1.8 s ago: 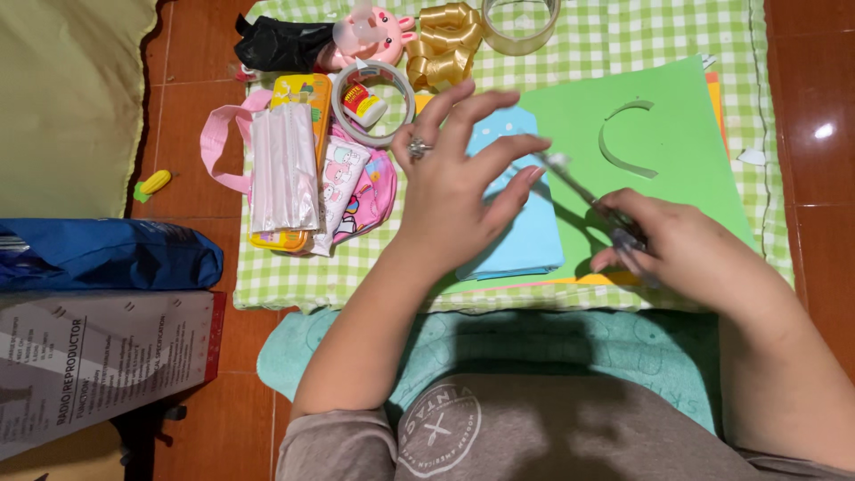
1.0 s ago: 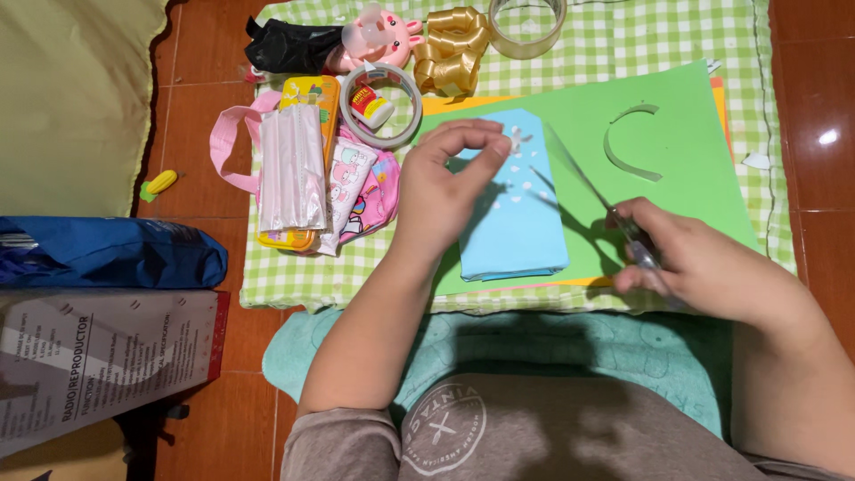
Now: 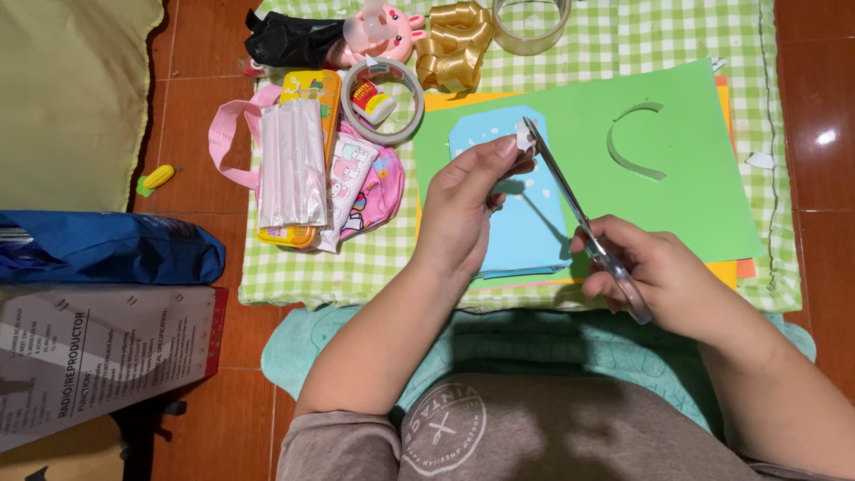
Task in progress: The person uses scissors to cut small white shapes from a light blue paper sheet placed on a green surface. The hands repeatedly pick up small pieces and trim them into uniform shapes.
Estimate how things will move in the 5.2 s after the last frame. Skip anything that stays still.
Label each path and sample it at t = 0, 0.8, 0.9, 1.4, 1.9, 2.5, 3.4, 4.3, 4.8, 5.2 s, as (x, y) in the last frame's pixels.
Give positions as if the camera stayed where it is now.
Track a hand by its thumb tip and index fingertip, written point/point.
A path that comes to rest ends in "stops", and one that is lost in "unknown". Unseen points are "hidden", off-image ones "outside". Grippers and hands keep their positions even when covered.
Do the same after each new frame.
metal scissors: (588, 227) (588, 223) (588, 223) (634, 223) (631, 228) (628, 232) (675, 212) (681, 216) (663, 233) (658, 236)
small white paper scrap: (524, 136) (525, 137) (524, 138) (436, 75) hidden hidden hidden hidden hidden hidden
left hand: (503, 150)/(519, 144) (506, 152)/(521, 147) (505, 152)/(520, 149) (462, 138)/(430, 78) (513, 184)/(498, 93) (532, 197)/(538, 116) (523, 189)/(547, 162) (534, 190)/(556, 164) (537, 188)/(565, 158) (535, 182)/(538, 121)
right hand: (584, 285)/(577, 246) (591, 277)/(583, 245) (588, 277)/(583, 242) (652, 261)/(634, 218) (659, 290)/(663, 219) (656, 291)/(653, 221) (688, 268)/(712, 199) (705, 263)/(714, 202) (704, 273)/(694, 222) (699, 277)/(691, 227)

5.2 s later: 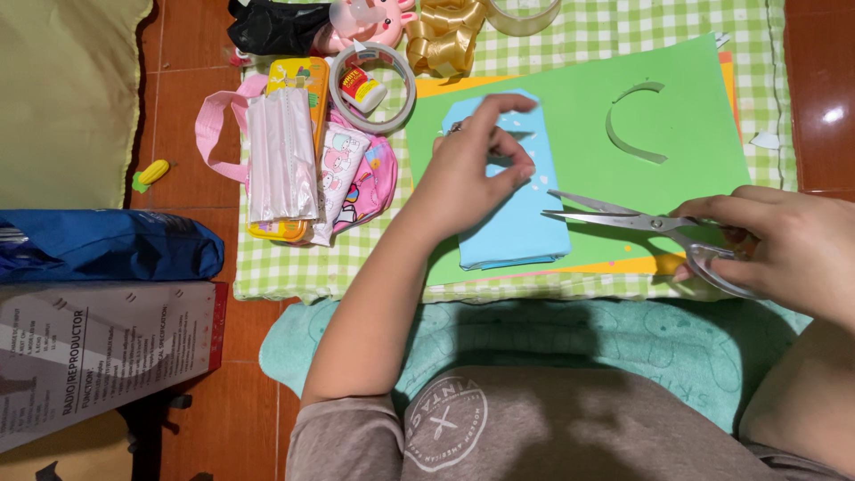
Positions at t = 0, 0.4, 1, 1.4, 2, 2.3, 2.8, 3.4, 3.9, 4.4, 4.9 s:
metal scissors: (656, 223) (647, 213) (639, 209) (648, 207) (656, 210) (652, 181) (595, 218) (590, 220) (652, 165) (625, 198) (607, 238)
small white paper scrap: hidden hidden hidden hidden hidden hidden hidden hidden hidden (496, 145) (530, 185)
left hand: (527, 172)/(527, 109) (487, 195)/(455, 78) (493, 215)/(469, 84) (492, 214)/(471, 85) (442, 148)/(407, 69) (476, 159)/(417, 85) (476, 163)/(423, 87) unknown
right hand: (698, 264)/(689, 214) (687, 244)/(681, 212) (680, 247)/(675, 207) (686, 244)/(675, 203) (697, 242)/(690, 212) (683, 222)/(682, 183) (647, 253)/(626, 213) (637, 244)/(622, 216) (676, 210)/(680, 169) (629, 260)/(614, 212) (611, 296)/(587, 256)

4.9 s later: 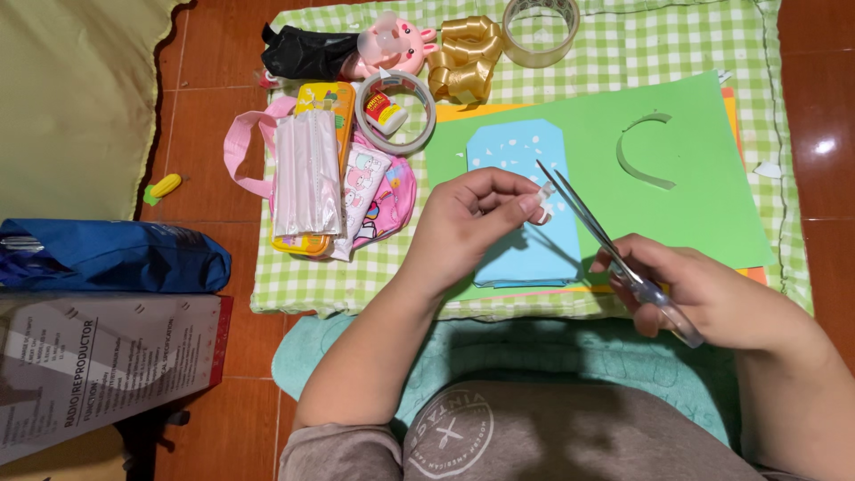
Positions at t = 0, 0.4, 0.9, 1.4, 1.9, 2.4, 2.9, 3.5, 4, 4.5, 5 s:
metal scissors: (615, 257) (604, 258) (594, 247) (599, 246) (603, 246) (603, 248) (606, 253) (597, 248) stops
small white paper scrap: (542, 203) (547, 214) (561, 208) (525, 169) (522, 171) stops
left hand: (530, 204)/(536, 196) (535, 208)/(540, 203) (540, 204)/(549, 207) (509, 187)/(517, 181) (506, 181)/(513, 177) (509, 183)/(507, 170) (521, 197)/(514, 172) stops
right hand: (619, 313)/(595, 273) (612, 312)/(593, 270) (597, 303)/(585, 258) (606, 309)/(602, 257) (614, 308)/(605, 256) (618, 303)/(604, 262) (619, 311)/(607, 265) (606, 312)/(601, 258) (612, 309)/(607, 260) (617, 307)/(606, 261) (615, 302)/(606, 256)

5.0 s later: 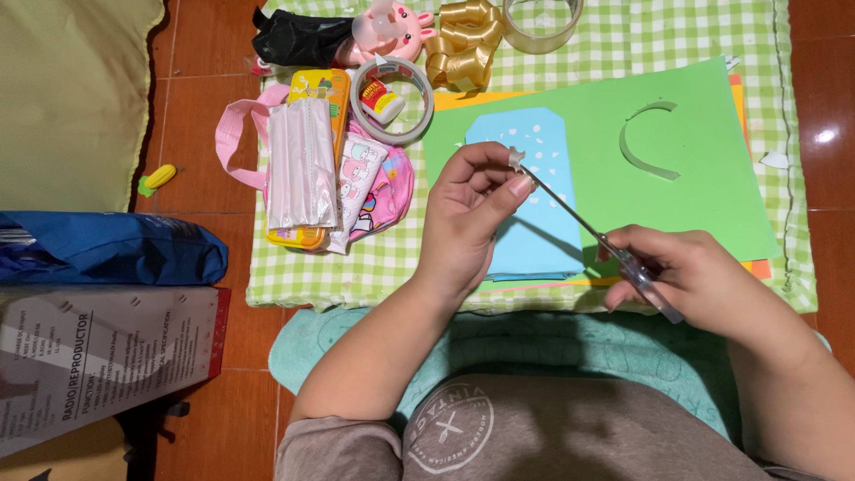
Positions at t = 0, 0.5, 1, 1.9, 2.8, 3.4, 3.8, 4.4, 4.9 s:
metal scissors: (601, 239) (600, 238) (605, 237) (588, 236) (605, 209) (596, 233) (591, 240) (592, 233) (627, 201)
small white paper scrap: (516, 159) (516, 157) (519, 159) (500, 152) (465, 111) (474, 118) (470, 119) (475, 117) (468, 105)
left hand: (523, 187)/(512, 157) (521, 190)/(511, 158) (525, 191)/(512, 157) (500, 166)/(503, 158) (520, 175)/(466, 119) (515, 178)/(469, 124) (508, 181)/(464, 125) (505, 181)/(470, 122) (493, 179)/(459, 110)
right hand: (615, 294)/(606, 248) (611, 286)/(603, 248) (618, 286)/(609, 247) (605, 273)/(590, 240) (625, 252)/(621, 207) (618, 275)/(603, 243) (605, 290)/(596, 249) (618, 267)/(600, 238) (645, 243)/(646, 196)

